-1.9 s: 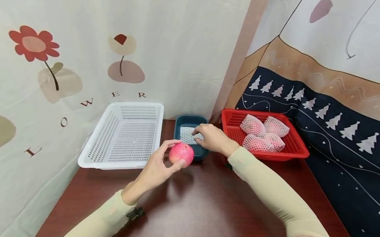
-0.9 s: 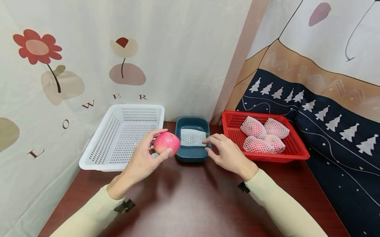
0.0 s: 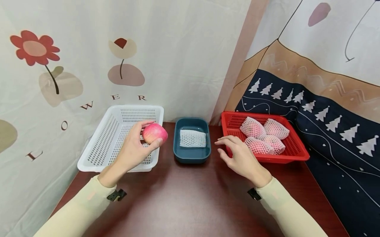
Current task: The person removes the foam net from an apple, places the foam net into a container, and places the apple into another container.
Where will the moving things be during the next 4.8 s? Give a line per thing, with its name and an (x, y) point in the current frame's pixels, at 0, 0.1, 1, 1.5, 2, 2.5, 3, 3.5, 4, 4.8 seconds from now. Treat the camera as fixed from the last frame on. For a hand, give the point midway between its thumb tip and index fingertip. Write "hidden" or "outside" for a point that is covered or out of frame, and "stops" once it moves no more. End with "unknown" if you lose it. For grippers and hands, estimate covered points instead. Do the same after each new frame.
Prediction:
red-yellow apple: (155, 134) (153, 133) (147, 125) (148, 123) (149, 118) (149, 120) (149, 120) (150, 121) stops
left hand: (152, 131) (150, 130) (143, 123) (144, 121) (145, 118) (145, 119) stops
right hand: (212, 148) (213, 148) (221, 148) (227, 145) (235, 143) (241, 142) (245, 141) (247, 141) stops

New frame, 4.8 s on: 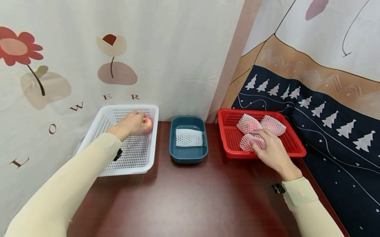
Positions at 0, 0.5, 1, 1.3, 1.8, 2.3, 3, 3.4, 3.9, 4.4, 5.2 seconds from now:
left hand: (140, 122) (141, 123) (145, 126) (148, 128) (158, 133) (170, 139) (182, 143) (189, 143) (197, 144) (206, 145) (219, 146)
right hand: (246, 138) (248, 138) (247, 136) (247, 134) (246, 134) (243, 134) (242, 139) (242, 141) (242, 144) stops

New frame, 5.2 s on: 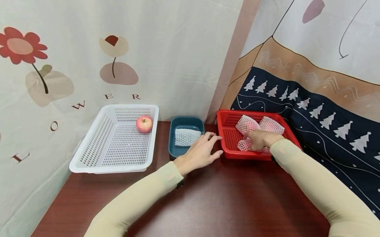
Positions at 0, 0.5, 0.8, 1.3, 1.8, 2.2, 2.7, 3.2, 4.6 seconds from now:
red apple: (246, 145) (245, 145) (244, 145) (244, 145) (244, 145) (244, 145) (243, 145) (241, 142) (241, 137)
white foam net: (245, 145) (243, 145) (242, 145) (241, 146) (242, 146) (241, 146) (240, 145) (239, 142) (240, 137)
right hand: (242, 146) (241, 146) (240, 146) (237, 148) (238, 147) (238, 147) (236, 145) (233, 143) (232, 137)

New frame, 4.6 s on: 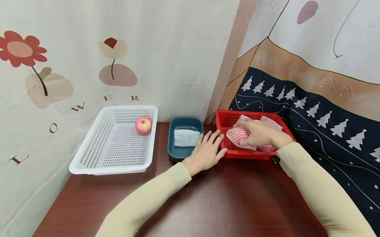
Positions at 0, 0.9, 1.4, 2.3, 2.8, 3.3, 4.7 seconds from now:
red apple: (239, 136) (237, 143) (233, 150) (221, 166) (212, 176) (207, 179) (205, 182)
white foam net: (238, 136) (235, 143) (231, 150) (219, 166) (210, 176) (205, 179) (203, 182)
left hand: (220, 143) (218, 143) (209, 143) (196, 145) (188, 146) (183, 148) (177, 170)
right hand: (230, 136) (228, 144) (224, 150) (211, 169) (203, 179) (199, 180) (195, 183)

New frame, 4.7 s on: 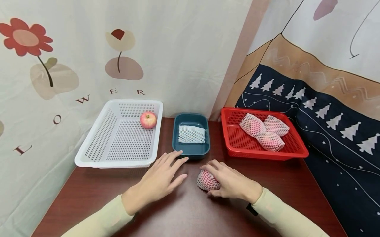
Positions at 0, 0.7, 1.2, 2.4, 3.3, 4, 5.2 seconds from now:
red apple: (209, 180) (209, 179) (205, 177) (202, 164) (199, 164) (198, 163) (195, 162)
white foam net: (208, 180) (208, 179) (204, 177) (201, 164) stops
left hand: (181, 167) (183, 170) (182, 171) (181, 160) (186, 163) stops
right hand: (199, 181) (200, 181) (197, 178) (192, 165) (191, 165) (191, 165) (194, 167)

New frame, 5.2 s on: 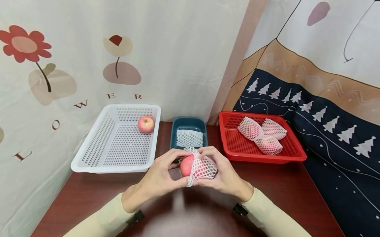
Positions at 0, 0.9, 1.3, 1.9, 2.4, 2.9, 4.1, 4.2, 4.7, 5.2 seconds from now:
red apple: (193, 166) (187, 160) (182, 157) (179, 154) (177, 152) (173, 147) (169, 152) (168, 152) (167, 154) (168, 155)
white foam net: (201, 167) (196, 161) (193, 160) (194, 159) (196, 161) (196, 159) (205, 140) (205, 139) (199, 135) (191, 134)
left hand: (186, 168) (181, 161) (176, 158) (175, 155) (172, 153) (166, 147) (166, 151) (166, 151) (165, 153) (165, 154)
right hand: (192, 171) (193, 165) (198, 163) (201, 163) (203, 162) (207, 161) (213, 141) (211, 139) (203, 134) (195, 130)

